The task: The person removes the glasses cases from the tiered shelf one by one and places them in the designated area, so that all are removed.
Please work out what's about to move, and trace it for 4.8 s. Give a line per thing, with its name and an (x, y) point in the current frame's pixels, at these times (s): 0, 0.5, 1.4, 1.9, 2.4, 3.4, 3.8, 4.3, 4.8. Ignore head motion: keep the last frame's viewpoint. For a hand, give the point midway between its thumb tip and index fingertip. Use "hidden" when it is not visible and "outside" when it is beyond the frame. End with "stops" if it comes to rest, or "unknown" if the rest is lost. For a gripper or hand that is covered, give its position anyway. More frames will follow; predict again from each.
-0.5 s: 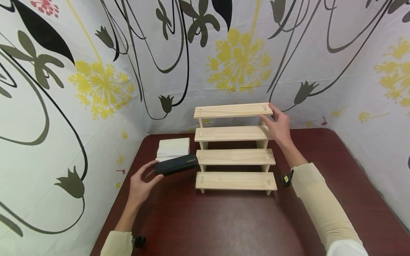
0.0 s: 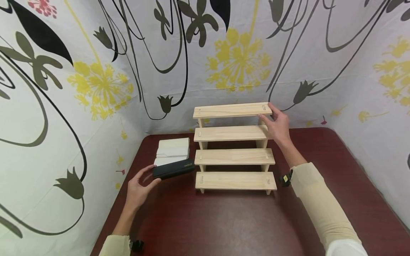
black glasses case: (174, 169) (173, 173) stops

